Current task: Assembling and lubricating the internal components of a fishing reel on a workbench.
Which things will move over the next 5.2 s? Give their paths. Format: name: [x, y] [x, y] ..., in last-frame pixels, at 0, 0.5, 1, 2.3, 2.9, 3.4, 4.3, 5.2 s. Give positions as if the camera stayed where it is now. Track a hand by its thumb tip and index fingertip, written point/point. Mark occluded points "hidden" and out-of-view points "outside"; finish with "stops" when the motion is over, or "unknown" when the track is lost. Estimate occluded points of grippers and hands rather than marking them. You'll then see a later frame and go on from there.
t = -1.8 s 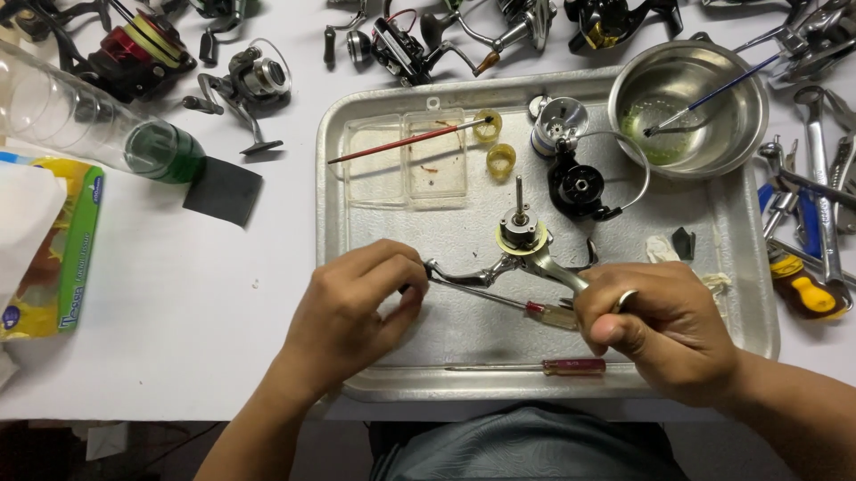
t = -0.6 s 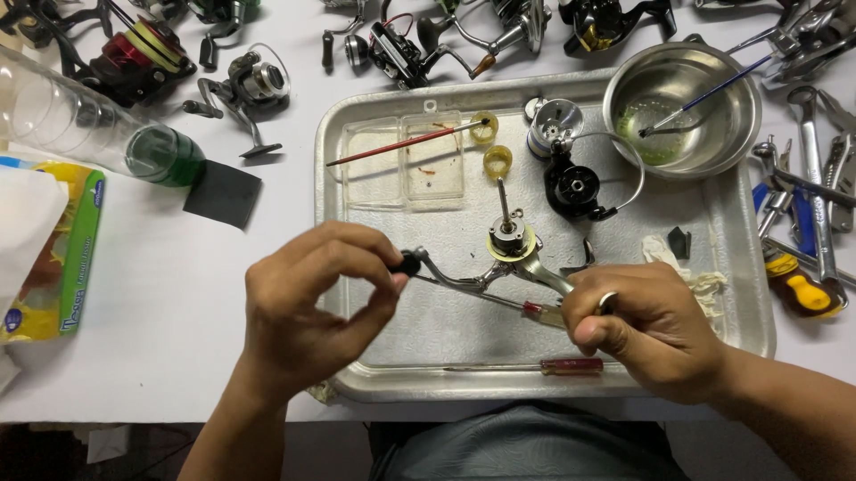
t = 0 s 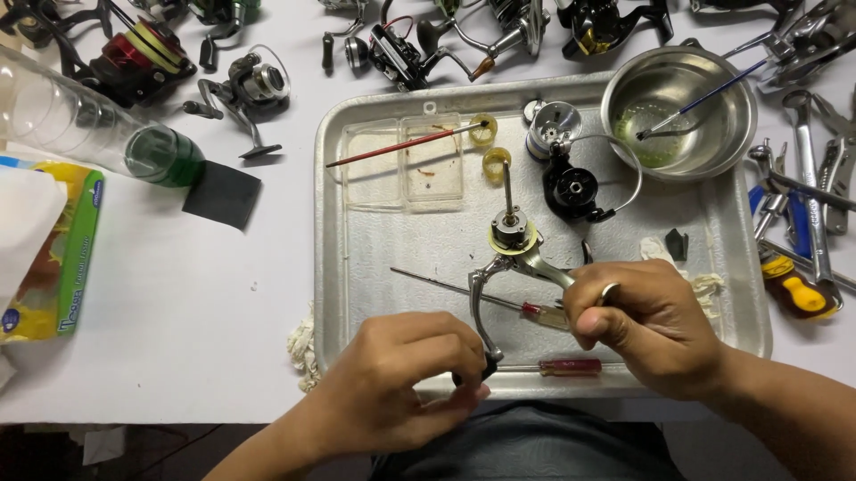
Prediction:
silver fishing reel body with crank handle: [512, 244] [508, 250] [510, 245] [494, 238] [406, 190] [422, 205] [425, 204] [402, 187]
left hand: [492, 384]/[469, 382] [394, 263]/[379, 277] [456, 369]/[443, 363] [496, 279]/[474, 225] [400, 228]/[386, 174] [423, 242]/[408, 180] [426, 238]/[408, 181] [396, 215]/[386, 167]
right hand: [584, 315]/[583, 338] [585, 320]/[581, 342] [604, 296]/[594, 319] [610, 314]/[560, 311] [739, 148]/[739, 141] [648, 173]/[658, 171] [634, 179]/[643, 177] [638, 174]/[645, 174]

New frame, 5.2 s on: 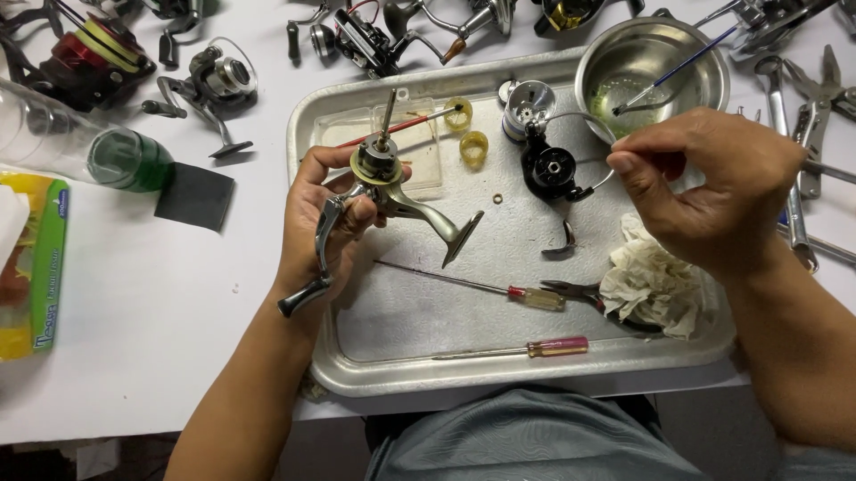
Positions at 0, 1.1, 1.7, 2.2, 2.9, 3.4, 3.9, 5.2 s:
silver fishing reel body with crank handle: [376, 178] [335, 155] [341, 159] [341, 173] [350, 175] [371, 185] [391, 206] [436, 243]
black reel rotor with wire bail: [551, 170] [551, 170] [551, 170] [551, 170] [551, 170] [551, 170] [551, 170] [606, 207]
left hand: [371, 207]/[359, 159] [330, 173]/[322, 148] [348, 183]/[319, 156] [314, 166]/[358, 161] [315, 166]/[348, 182] [341, 188]/[369, 171] [384, 221]/[381, 180] [441, 267]/[430, 227]
right hand: [613, 151]/[620, 150] [604, 153]/[616, 151] [606, 156]/[616, 155] [607, 150]/[619, 153] [605, 152]/[617, 157] [606, 152]/[616, 152] [584, 161]/[597, 156] [667, 213]/[602, 169]

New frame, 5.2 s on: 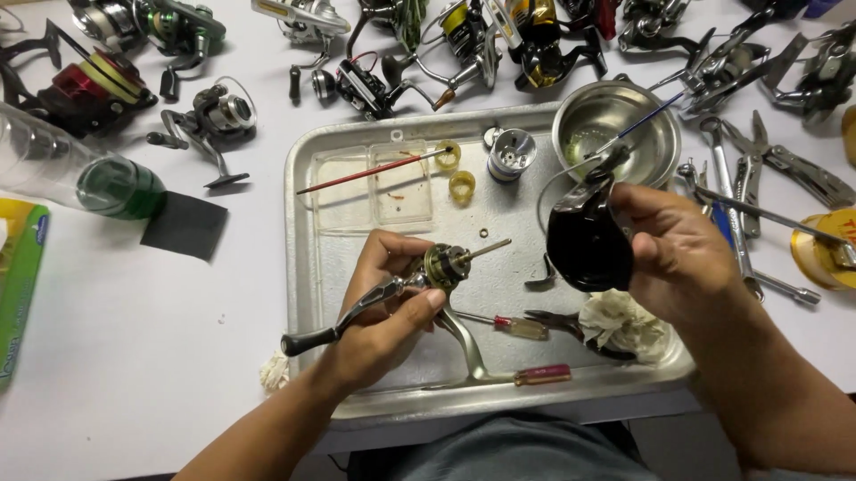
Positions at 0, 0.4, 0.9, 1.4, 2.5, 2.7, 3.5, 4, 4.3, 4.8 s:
silver fishing reel body with crank handle: [435, 274] [439, 282] [443, 293] [448, 299] [448, 303] [449, 302] [447, 305] [448, 309] [448, 309] [437, 302]
black reel rotor with wire bail: [588, 243] [572, 243] [566, 245] [570, 239] [573, 241] [573, 239] [559, 254] [546, 263] [542, 267] [571, 231]
left hand: [441, 296]/[429, 259] [445, 311]/[429, 268] [459, 328]/[430, 279] [463, 336]/[434, 286] [465, 343]/[433, 290] [466, 341]/[433, 290] [465, 344]/[437, 295] [469, 343]/[439, 296] [469, 344]/[439, 297] [444, 338]/[420, 294]
right hand: [641, 249]/[582, 210] [609, 254]/[549, 210] [588, 259]/[550, 210] [589, 257]/[568, 199] [591, 259]/[565, 201] [597, 257]/[565, 200] [571, 275]/[561, 217] [565, 286]/[546, 229] [563, 288]/[543, 231] [601, 245]/[551, 200]

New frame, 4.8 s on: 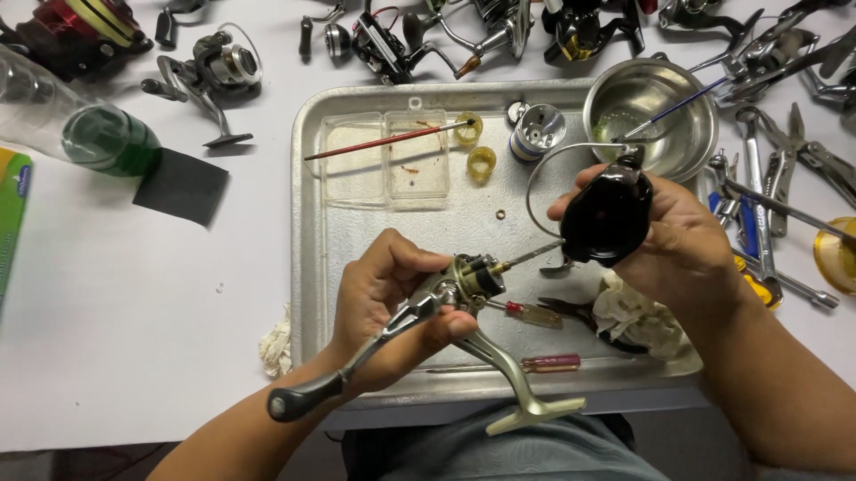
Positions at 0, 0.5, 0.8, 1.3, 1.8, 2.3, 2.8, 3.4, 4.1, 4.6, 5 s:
silver fishing reel body with crank handle: [459, 285] [434, 257] [437, 257] [450, 269] [465, 287] [464, 299] [461, 301] [458, 301] [463, 294] [471, 297] [477, 295]
black reel rotor with wire bail: [607, 216] [640, 213] [633, 216] [606, 226] [583, 263] [580, 253] [662, 195] [609, 229] [572, 259] [560, 281] [531, 279]
left hand: [465, 324]/[440, 275] [430, 280]/[412, 250] [432, 280]/[415, 249] [453, 296]/[432, 256] [484, 325]/[461, 270] [490, 342]/[462, 282] [489, 347]/[456, 285] [485, 343]/[452, 282] [490, 330]/[458, 277] [497, 332]/[470, 278] [503, 334]/[476, 279]
right hand: [640, 233]/[584, 181] [665, 229]/[592, 189] [663, 231]/[586, 194] [638, 253]/[622, 186] [596, 288]/[584, 225] [597, 286]/[585, 216] [688, 220]/[636, 169] [633, 247]/[604, 188] [590, 285]/[574, 225] [575, 306]/[562, 253] [551, 310]/[533, 249]

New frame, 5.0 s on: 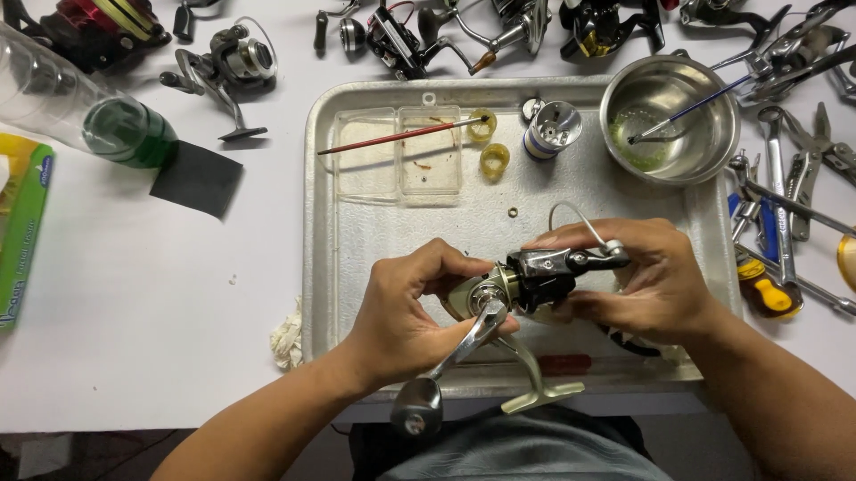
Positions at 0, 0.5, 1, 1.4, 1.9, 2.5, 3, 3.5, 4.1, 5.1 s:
silver fishing reel body with crank handle: [487, 294] [475, 284] [486, 285] [489, 276] [480, 271] [478, 271] [485, 269] [403, 221] [406, 234] [417, 247]
black reel rotor with wire bail: [542, 279] [541, 281] [530, 274] [528, 270] [518, 265] [518, 263] [520, 258] [417, 203] [423, 226] [449, 246]
small brass nut: [512, 211] [512, 211] [512, 211] [512, 211] [512, 211] [512, 211] [512, 211] [512, 211] [512, 211] [544, 201]
left hand: [512, 334]/[486, 277] [498, 300]/[484, 275] [512, 318]/[490, 274] [505, 306]/[492, 253] [491, 297]/[483, 247] [471, 285]/[489, 254] [472, 276]/[497, 246] [401, 217]/[414, 175] [419, 242]/[417, 204] [444, 271]/[452, 206]
right hand: [562, 311]/[545, 249] [550, 310]/[549, 260] [544, 303]/[543, 263] [542, 294]/[554, 262] [529, 324]/[551, 239] [569, 362]/[595, 182] [564, 353]/[563, 200] [667, 179]/[629, 169] [532, 230]/[529, 222] [543, 209]/[552, 197]

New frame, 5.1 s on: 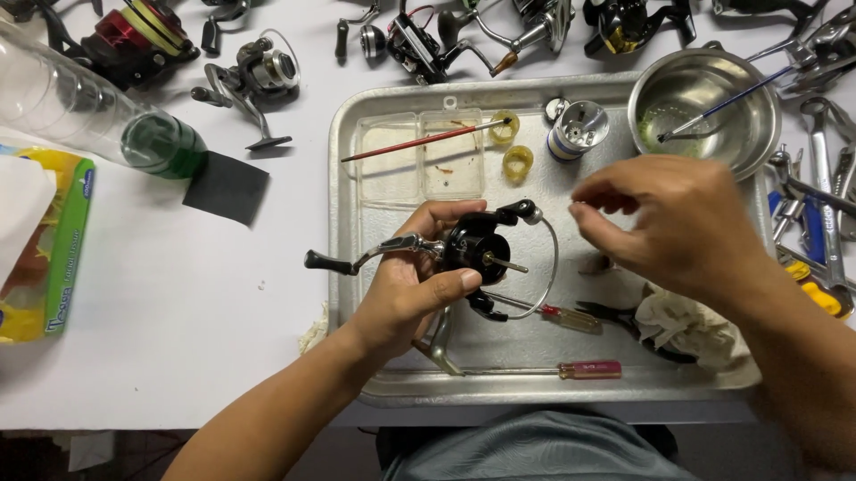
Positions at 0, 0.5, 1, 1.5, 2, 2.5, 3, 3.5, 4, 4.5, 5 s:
silver fishing reel body with crank handle: [447, 253] [456, 260] [457, 259] [465, 267] stops
black reel rotor with wire bail: [479, 251] [493, 260] stops
small brass nut: [574, 202] [548, 279] [544, 276] [519, 275] stops
left hand: [475, 277]/[480, 210] [494, 284]/[491, 223] [498, 285]/[492, 220] [510, 296]/[503, 226] [507, 295]/[496, 224] stops
right hand: [573, 211]/[582, 197] [542, 284]/[555, 272] [536, 284]/[550, 275] [520, 285]/[524, 277] [518, 274]/[529, 260] [516, 279]/[527, 266] [518, 278]/[531, 268] [519, 278]/[525, 273] [518, 282]/[527, 272] [519, 281]/[527, 268] [518, 288]/[522, 274]

